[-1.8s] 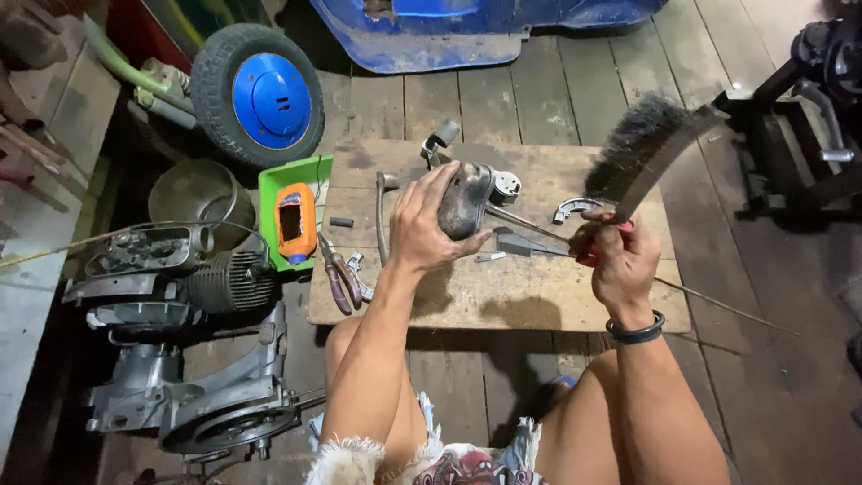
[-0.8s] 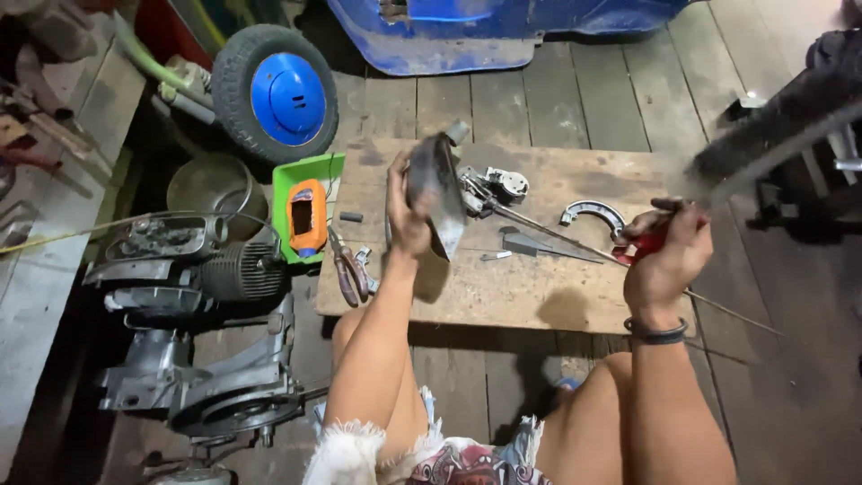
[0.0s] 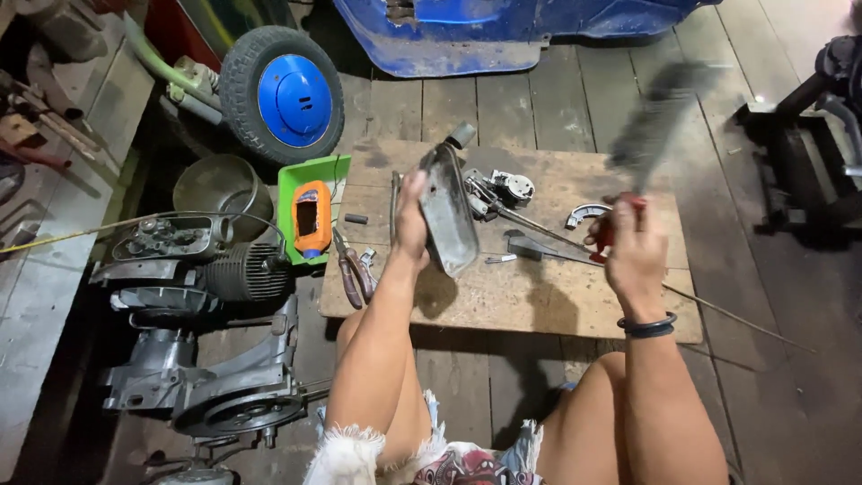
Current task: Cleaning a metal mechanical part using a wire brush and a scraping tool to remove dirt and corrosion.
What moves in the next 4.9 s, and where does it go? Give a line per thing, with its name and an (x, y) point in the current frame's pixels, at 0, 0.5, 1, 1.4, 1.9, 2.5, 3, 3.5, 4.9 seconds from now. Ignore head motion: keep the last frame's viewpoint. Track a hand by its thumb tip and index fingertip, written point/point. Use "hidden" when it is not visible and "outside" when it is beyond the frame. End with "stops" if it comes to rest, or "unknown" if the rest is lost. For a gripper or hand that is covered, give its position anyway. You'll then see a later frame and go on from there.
gray metal cover: (447, 210) (431, 203) (436, 208) (447, 210) (464, 221) (459, 220) (439, 207) (442, 208) (457, 217)
red-handled bristle brush: (644, 155) (564, 165) (549, 177) (570, 160) (639, 189) (540, 209) (520, 212) (504, 211) (505, 211)
left hand: (430, 160)/(415, 161) (413, 166)/(413, 159) (417, 169)/(424, 148) (409, 171)/(443, 166) (446, 172)/(443, 173) (434, 181)/(441, 177) (412, 174)/(414, 158) (431, 167)/(416, 146) (449, 184)/(429, 165)
right hand: (625, 198)/(611, 196) (571, 212)/(585, 219) (566, 221)/(578, 215) (579, 209)/(591, 204) (593, 213)/(596, 226) (554, 239)/(562, 229) (546, 242)/(555, 224) (532, 242)/(532, 229) (537, 249)/(537, 230)

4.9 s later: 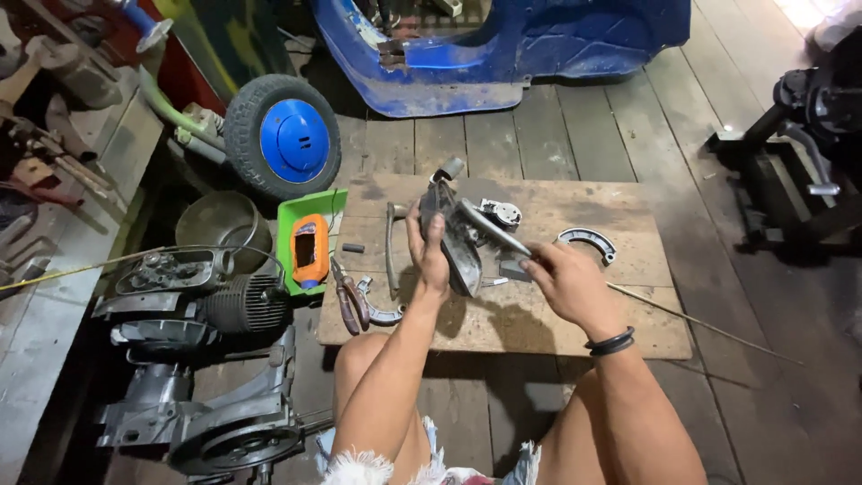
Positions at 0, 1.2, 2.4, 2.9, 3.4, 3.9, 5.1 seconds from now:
gray metal cover: (451, 240) (416, 261) (425, 281) (418, 233) (432, 238) (427, 231) (455, 236)
red-handled bristle brush: (496, 233) (526, 266) (523, 256) (470, 248) (460, 235) (459, 236) (472, 223)
left hand: (443, 209)/(423, 192) (384, 246)/(386, 221) (402, 254)/(410, 228) (384, 211)/(394, 193) (416, 221)/(413, 194) (404, 212)/(398, 192) (433, 194)/(412, 199)
right hand: (527, 268)/(526, 251) (544, 289)/(548, 277) (552, 287)/(548, 280) (502, 288)/(495, 263) (489, 277)/(481, 255) (487, 281)/(480, 255) (496, 257)/(489, 240)

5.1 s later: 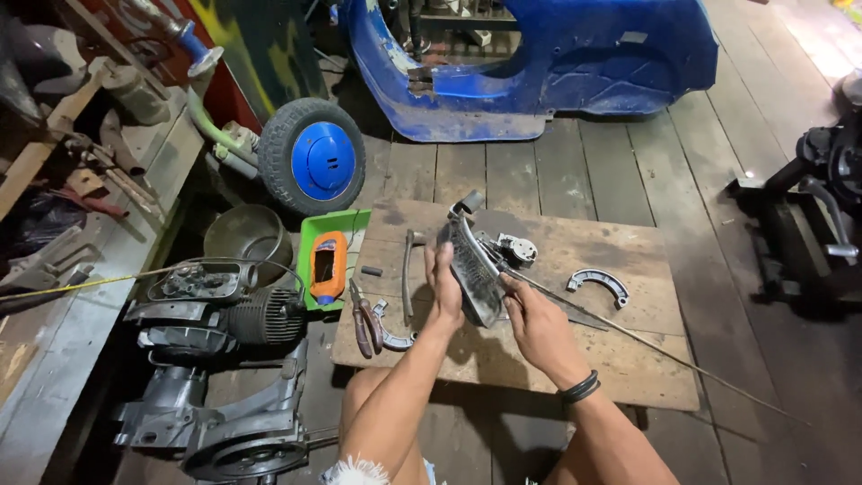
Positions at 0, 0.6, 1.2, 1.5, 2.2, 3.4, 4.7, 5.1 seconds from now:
gray metal cover: (470, 273) (470, 273) (450, 262) (450, 258) (456, 266) (455, 254) (458, 260) (453, 255)
left hand: (451, 234)/(430, 233) (459, 227)/(438, 231) (431, 229)/(430, 221) (427, 226)/(424, 222) (441, 232)/(440, 230) (430, 220)/(416, 227) (440, 231)/(437, 218) (438, 215)/(420, 215)

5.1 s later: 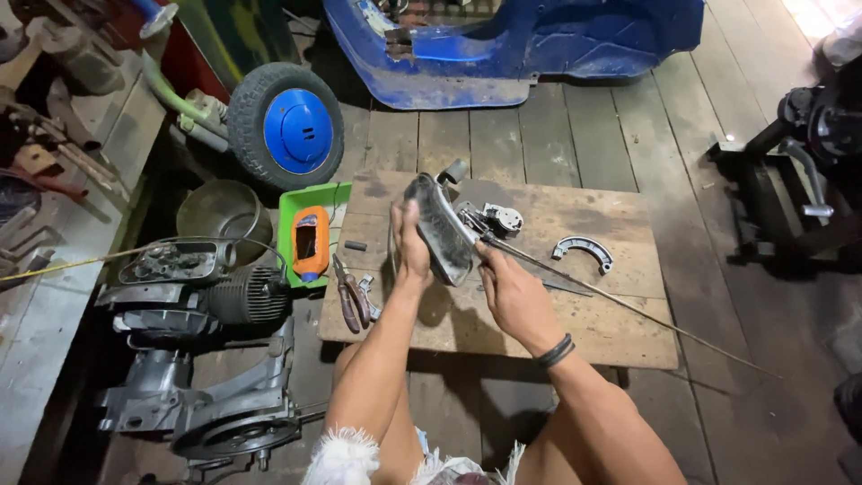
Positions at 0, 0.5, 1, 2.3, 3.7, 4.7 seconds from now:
gray metal cover: (438, 230) (438, 232) (436, 227) (428, 224) (443, 238) (461, 254)
red-handled bristle brush: (465, 233) (464, 235) (462, 236) (461, 241) (466, 233) (477, 246)
left hand: (421, 189)/(403, 190) (414, 200)/(417, 194) (413, 192)/(406, 190) (401, 198)/(402, 186) (426, 199)/(402, 198) (436, 221)/(429, 212)
right hand: (483, 272)/(478, 252) (481, 273)/(483, 261) (485, 276)/(479, 259) (484, 281)/(480, 265) (484, 271)/(481, 254) (495, 282)/(495, 273)

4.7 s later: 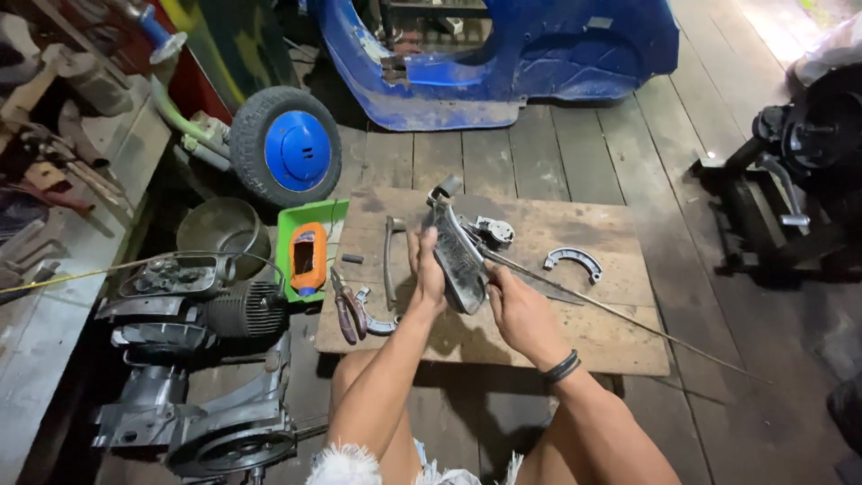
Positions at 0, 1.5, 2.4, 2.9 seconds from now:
gray metal cover: (457, 260) (440, 259) (446, 252) (419, 231)
left hand: (434, 227)/(426, 219) (430, 222)/(425, 223) (434, 216)/(430, 214) (405, 205)/(378, 203)

